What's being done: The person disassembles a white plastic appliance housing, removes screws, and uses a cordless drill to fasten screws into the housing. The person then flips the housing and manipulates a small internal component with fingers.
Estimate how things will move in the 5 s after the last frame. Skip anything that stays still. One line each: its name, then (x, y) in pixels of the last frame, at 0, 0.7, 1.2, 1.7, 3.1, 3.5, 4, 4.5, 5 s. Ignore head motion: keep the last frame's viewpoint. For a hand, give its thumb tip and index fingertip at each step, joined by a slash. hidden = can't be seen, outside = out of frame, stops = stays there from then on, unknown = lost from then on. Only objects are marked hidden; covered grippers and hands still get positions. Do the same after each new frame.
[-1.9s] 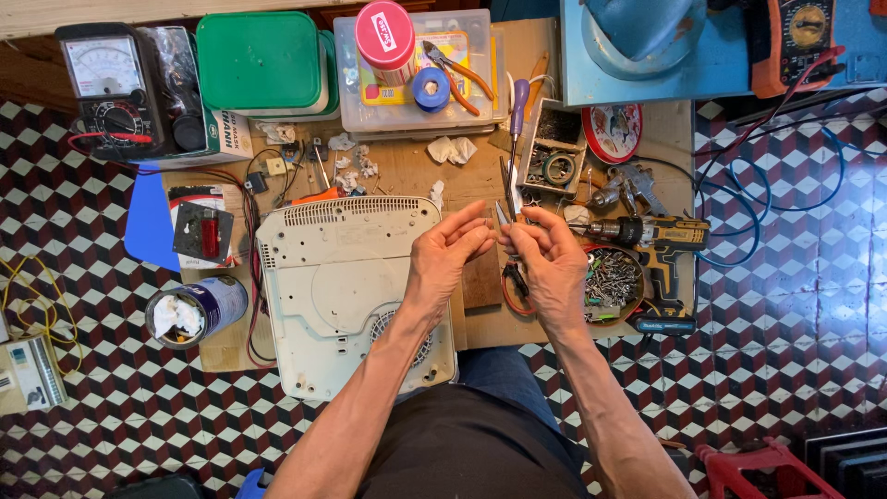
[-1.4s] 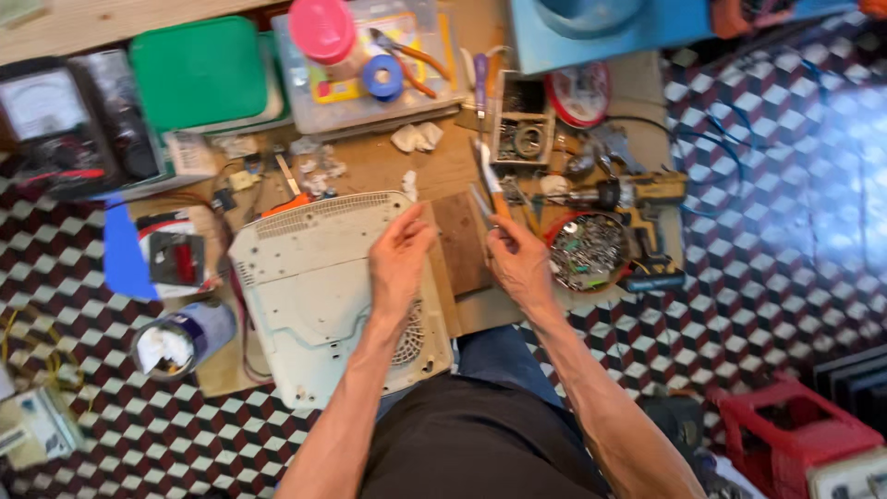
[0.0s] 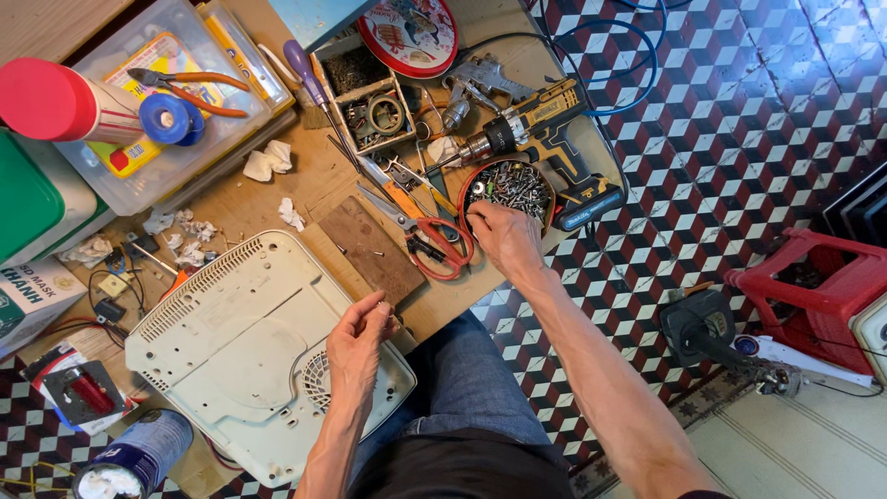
left hand: (382, 309)/(384, 297) (376, 305)/(379, 291) (382, 308)/(384, 293) (376, 313)/(381, 299) (390, 312)/(394, 299) (385, 314)/(390, 302) (393, 315)/(397, 304) stops
right hand: (471, 216)/(470, 209) (507, 198)/(500, 192) (515, 200)/(506, 196) (542, 208)/(538, 203) (533, 207)/(537, 195) (524, 203)/(530, 198) (551, 227)/(556, 229) (546, 224)/(544, 212) (563, 223)/(557, 214)

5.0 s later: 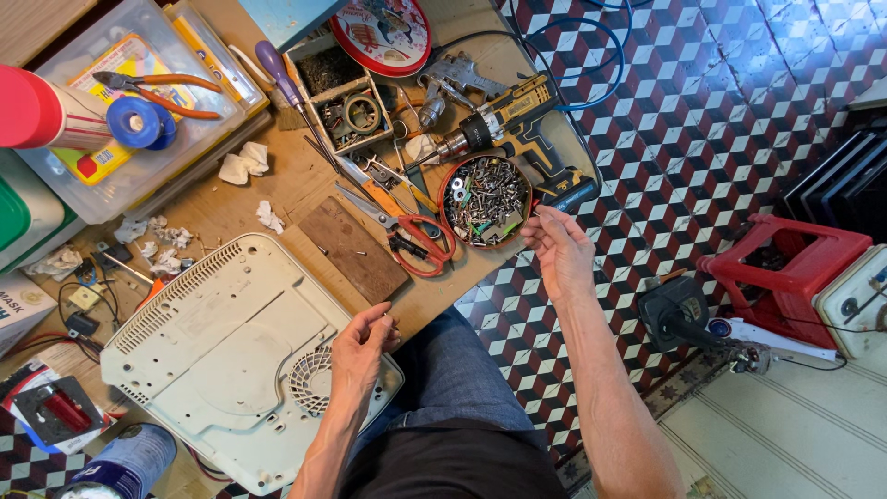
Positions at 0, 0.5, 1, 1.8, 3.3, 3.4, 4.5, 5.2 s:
small silver screw: hidden hidden hidden hidden (521, 225) (491, 253) (417, 284) (414, 291)
left hand: (386, 319)/(389, 308) (387, 319)/(391, 308) (387, 320)/(391, 308) (385, 322)/(389, 310) (389, 322)/(390, 308) (394, 317)/(392, 304) (418, 299)/(419, 288) (399, 299)/(405, 292)
right hand: (547, 218)/(541, 210) (522, 222)/(524, 202) (518, 212)/(521, 195) (513, 210)/(518, 208) (515, 233)/(510, 239) (494, 256)/(491, 260) (430, 292)/(425, 287) (415, 281)/(415, 289)

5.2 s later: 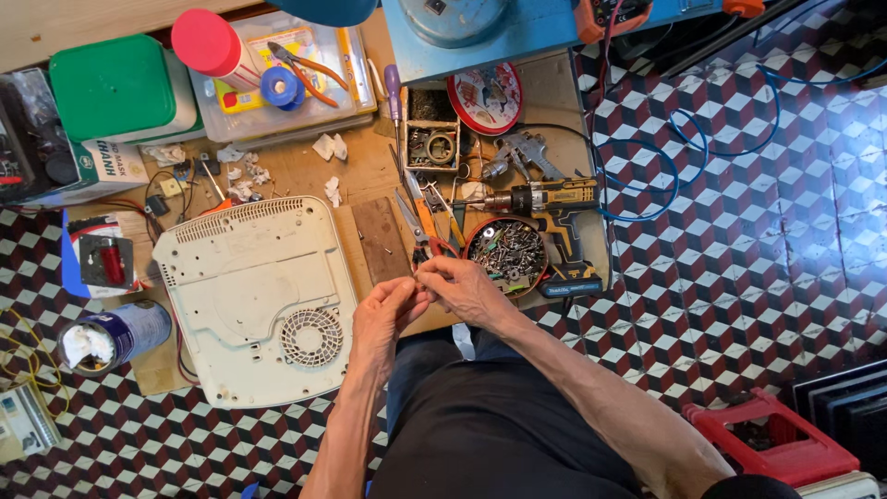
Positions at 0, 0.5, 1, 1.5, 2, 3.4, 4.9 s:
small silver screw: (417, 283) hidden hidden hidden (392, 271) (325, 212) hidden
small silver screw: hidden hidden hidden (507, 244) (459, 251) (356, 190) (378, 221)
left hand: (403, 283)/(410, 281) (350, 287)/(352, 276) (377, 292)/(389, 288) (382, 295)/(392, 289) (374, 272)/(394, 265) (293, 214)/(324, 200) (275, 254)/(289, 242)
right hand: (423, 274)/(419, 282) (508, 259)/(510, 253) (503, 245)/(504, 240) (515, 243)/(509, 247) (468, 246)/(462, 251) (364, 193)/(364, 182) (380, 225)/(383, 221)

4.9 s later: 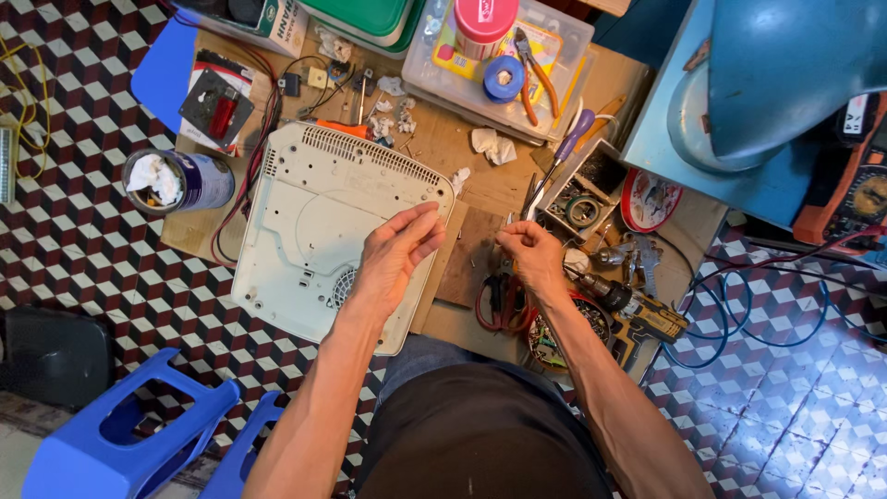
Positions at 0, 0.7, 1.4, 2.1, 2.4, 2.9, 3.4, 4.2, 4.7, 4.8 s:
left hand: (425, 218)/(434, 210) (476, 294)/(483, 302) (417, 373)/(429, 355) (306, 330)/(319, 320) (316, 319)/(329, 306) (314, 300)/(325, 294) (323, 252)/(332, 245) (346, 170)/(346, 148) (352, 162)/(354, 136) (355, 160)/(360, 138)
right hand: (501, 235)/(503, 233) (499, 310)/(496, 298) (459, 350)/(464, 345) (409, 369)/(407, 358) (398, 365)/(397, 357) (392, 332)/(391, 325) (418, 280)/(416, 276) (417, 224)/(415, 226) (420, 226)/(417, 225) (424, 226)/(420, 224)

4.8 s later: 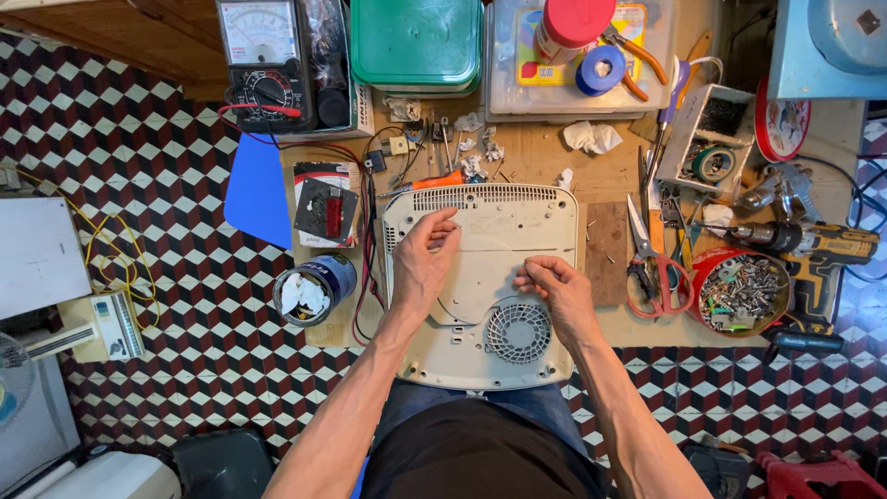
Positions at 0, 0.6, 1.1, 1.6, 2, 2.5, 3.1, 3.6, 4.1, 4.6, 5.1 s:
yellow and black cordless drill: (826, 247) (826, 247) (826, 247) (826, 247) (826, 247) (826, 247) (826, 247) (826, 247) (826, 247) (826, 247) (809, 256)
small silver screw: hidden hidden hidden hidden hidden (482, 167) (483, 202) stops
left hand: (458, 233)/(454, 210) (455, 247)/(454, 241) (448, 275)/(447, 266) (438, 252)/(438, 245) (464, 200)/(462, 178) (473, 189)/(479, 165) (470, 192)/(486, 156) (505, 265)/(508, 244) (565, 294)/(559, 294) (511, 298)/(516, 299) (470, 352)/(478, 341)
right hand: (534, 265)/(526, 263) (537, 276)/(527, 268) (546, 351)/(544, 341) (534, 333)/(528, 330) (537, 276)/(530, 275) (541, 269)/(535, 270) (543, 268)/(534, 268) (537, 270)/(530, 275) (610, 323)/(581, 328) (840, 308)/(870, 307) (783, 300)/(794, 296)

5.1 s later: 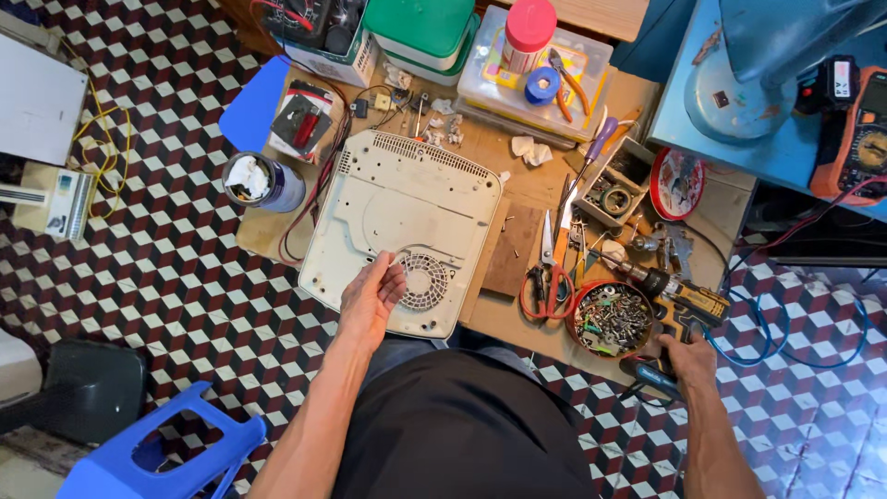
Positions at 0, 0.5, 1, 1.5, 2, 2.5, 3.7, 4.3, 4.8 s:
yellow and black cordless drill: (687, 302) (771, 373) (542, 254) (469, 192) (467, 187) (461, 186) (476, 191) (525, 232) (556, 254)
small silver screw: hidden hidden hidden hidden hidden hidden hidden (462, 171) (492, 183)
left hand: (379, 259)/(390, 260) (420, 237)/(432, 239) (425, 214)/(423, 217) (436, 211)/(427, 210) (438, 207)/(429, 210) (443, 203)/(433, 206) (430, 177)/(443, 177) (452, 163)/(464, 172) (485, 175)/(493, 179)
right hand: (659, 334)/(670, 336) (705, 394)/(724, 378) (508, 269)/(517, 269) (437, 213)/(458, 214) (437, 210)/(461, 212) (433, 208)/(459, 202) (447, 215)/(459, 225) (496, 254)/(507, 246) (522, 272)/(534, 262)

